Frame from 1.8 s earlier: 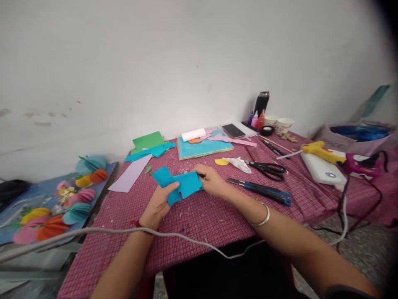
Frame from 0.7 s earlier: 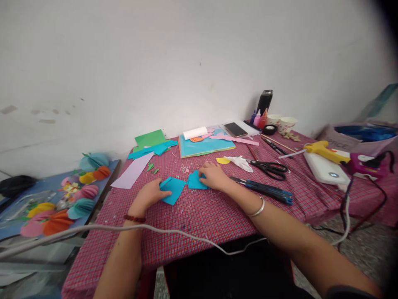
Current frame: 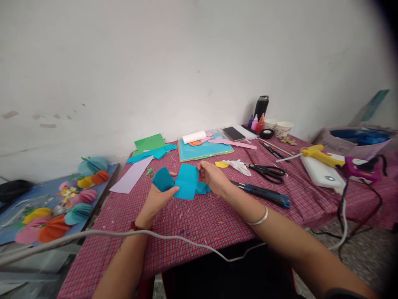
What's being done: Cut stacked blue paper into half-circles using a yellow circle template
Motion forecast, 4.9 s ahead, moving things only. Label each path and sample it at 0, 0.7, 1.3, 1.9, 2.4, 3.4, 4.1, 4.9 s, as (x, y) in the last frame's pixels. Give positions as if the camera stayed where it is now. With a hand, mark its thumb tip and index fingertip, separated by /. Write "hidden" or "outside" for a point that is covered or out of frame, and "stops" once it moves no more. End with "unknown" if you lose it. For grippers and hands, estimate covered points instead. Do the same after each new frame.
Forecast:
bunch of blue paper pieces: (163, 179) (166, 184) (180, 192) (180, 193) (184, 196) (179, 210) (166, 185) (168, 184)
blue paper square: (187, 182) (196, 185) (204, 179) stops
blue paper square: hidden hidden hidden hidden hidden hidden (181, 180) (190, 187)
left hand: (179, 187)/(174, 177) (160, 172)/(176, 175) (174, 178)/(188, 187) (176, 177)/(188, 192) (190, 202)/(195, 200) (183, 179)/(187, 186) (179, 181)/(173, 187) (177, 181)/(176, 183)
right hand: (200, 162)/(197, 169) (200, 177)/(197, 174) (184, 196)/(188, 191) (183, 194)/(184, 189) (191, 181)/(185, 174) (180, 202)/(176, 201) (189, 180)/(190, 180) (191, 179)/(191, 175)

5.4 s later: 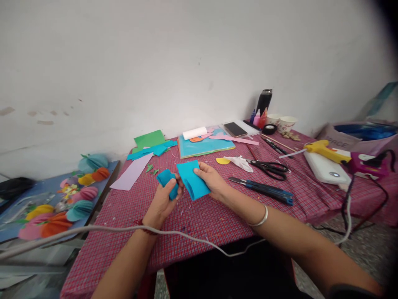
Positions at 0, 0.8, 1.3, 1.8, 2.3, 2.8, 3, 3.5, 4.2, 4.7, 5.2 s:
bunch of blue paper pieces: (168, 182) (162, 179) (164, 179) (165, 178) (126, 174) (168, 184) (168, 183) (169, 183) (166, 182) (169, 182) (177, 188)
blue paper square: (193, 180) (174, 189) (168, 188) (171, 188) (176, 173) (173, 178) (179, 176) (180, 177) (182, 178) (183, 180) (195, 173)
blue paper square: hidden hidden hidden hidden (144, 173) (186, 201) (187, 198) (188, 198) (186, 195) (190, 197) (182, 213)
left hand: (177, 179)/(178, 181) (176, 178)/(172, 179) (174, 177)/(171, 182) (180, 179)/(181, 182) (142, 174)/(136, 164) (184, 187)/(183, 184) (185, 184)/(180, 185) (184, 182)/(180, 185) (179, 179)/(176, 183) (185, 182)/(179, 185) (186, 196)/(184, 192)
right hand: (192, 170)/(192, 169) (183, 203)/(175, 179) (183, 192)/(176, 182) (190, 177)/(179, 183) (192, 172)/(182, 175) (187, 183)/(181, 173) (184, 187)/(177, 177) (185, 186)/(177, 176) (185, 186)/(178, 174) (185, 186)/(179, 176) (194, 171)/(193, 170)

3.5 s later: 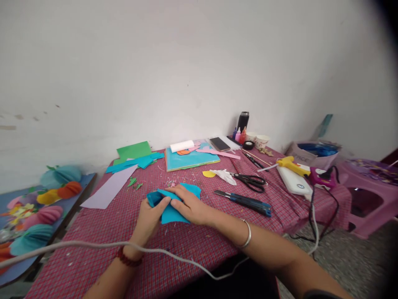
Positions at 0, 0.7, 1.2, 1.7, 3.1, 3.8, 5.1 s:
bunch of blue paper pieces: (154, 199) (151, 198) (154, 198) (162, 205) (163, 210) (154, 199) (156, 200)
blue paper square: (169, 195) (171, 195) (171, 196) (183, 190) (182, 198) (184, 190) (184, 190)
blue paper square: (174, 214) (172, 212) (176, 214) (167, 233) (167, 233) (162, 237) (174, 208)
left hand: (171, 198)/(166, 201) (166, 194)/(161, 198) (171, 197)/(165, 200) (171, 213)/(170, 209) (168, 218)/(169, 209) (162, 202)/(157, 200) (171, 202)/(166, 198)
right hand: (171, 202)/(163, 191) (172, 202)/(165, 188) (171, 202)/(165, 191) (181, 185)/(180, 184) (186, 208)/(182, 208) (173, 239)/(165, 211) (177, 188)/(173, 189)

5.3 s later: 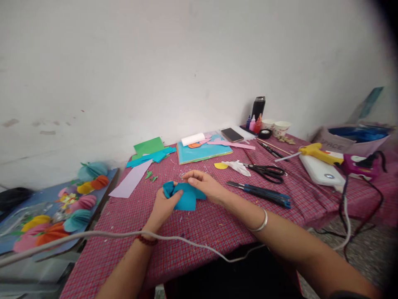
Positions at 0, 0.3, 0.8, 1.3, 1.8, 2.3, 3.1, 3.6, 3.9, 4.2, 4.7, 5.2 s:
bunch of blue paper pieces: (169, 189) (170, 190) (168, 189) (176, 195) (176, 196) (177, 196) (175, 194) (170, 197) (169, 195) (171, 194) (169, 191) (170, 190)
blue paper square: (186, 197) (186, 197) (187, 199) (192, 212) (192, 213) (191, 213) (193, 210) (194, 201) (192, 204) (192, 204) (188, 200) (186, 202)
left hand: (183, 191)/(178, 187) (183, 191)/(179, 188) (184, 192)/(179, 188) (191, 205)/(186, 198) (191, 205)/(186, 197) (189, 206)/(187, 197) (190, 203)/(186, 192) (186, 200)/(183, 199) (186, 199)/(182, 196) (186, 199)/(181, 195) (184, 195)/(178, 188) (184, 195)/(180, 190)
right hand: (187, 180)/(184, 180) (189, 178)/(184, 180) (189, 179)/(193, 185) (190, 189)/(193, 196) (190, 187)/(194, 196) (190, 193)/(196, 197) (189, 188)/(193, 192) (193, 174)/(194, 183) (195, 180)/(193, 188) (197, 182)/(192, 190) (203, 186)/(188, 190) (198, 185)/(190, 190)

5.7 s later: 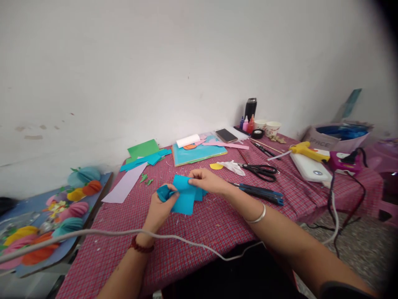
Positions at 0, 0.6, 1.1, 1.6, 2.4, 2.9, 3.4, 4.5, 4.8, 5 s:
bunch of blue paper pieces: (164, 194) (158, 194) (154, 197) (127, 187) (162, 194) (163, 196) (163, 195) (156, 197) (137, 189) (140, 185)
blue paper square: (185, 194) (195, 172) (191, 189) (192, 191) (184, 196) (183, 187) (184, 188) (182, 191) (184, 186) (191, 188)
blue paper square: hidden (180, 195) (175, 200) (153, 183) (185, 226) stops
left hand: (177, 192)/(173, 191) (173, 193)/(173, 191) (172, 193)/(169, 198) (146, 180)/(139, 181) (162, 195)/(171, 199) (172, 196)/(172, 207) (174, 194)/(170, 206) (170, 192)/(168, 187) (154, 183)/(150, 180) (154, 184)/(150, 181)
right hand: (188, 178)/(191, 180) (195, 169)/(191, 172) (190, 181)/(191, 181) (189, 186)/(193, 187) (184, 192)/(178, 195) (183, 188)/(178, 187) (183, 185)/(178, 181) (180, 192)/(181, 190) (188, 183)/(185, 176) (193, 181)/(189, 179)

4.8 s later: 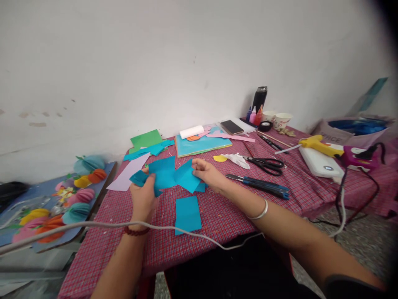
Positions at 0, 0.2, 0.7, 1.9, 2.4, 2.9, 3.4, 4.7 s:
bunch of blue paper pieces: (140, 179) (142, 175) (170, 182) (144, 176) (170, 182) (181, 200) (159, 180) (161, 184)
blue paper square: (187, 177) (194, 179) (195, 180) (190, 177) hidden hidden hidden hidden
blue paper square: (188, 215) (188, 215) (188, 215) (188, 215) (188, 215) (188, 215) (181, 189) (193, 186)
blue paper square: (163, 173) (163, 178) (185, 194) (163, 181) (186, 190) (194, 181) (199, 186) hidden
left hand: (157, 173)/(153, 170) (157, 174)/(153, 171) (181, 186)/(180, 186) (161, 175)/(158, 173) (183, 182)/(182, 179) (183, 215)/(184, 196) (176, 183)/(168, 182) (160, 169)/(167, 174)
right hand: (191, 174)/(188, 167) (196, 173)/(192, 171) (205, 174)/(196, 176) (202, 178)/(203, 179) (188, 182)/(189, 178) (199, 180)/(198, 180) (188, 173)/(189, 178) (191, 182)/(192, 180)

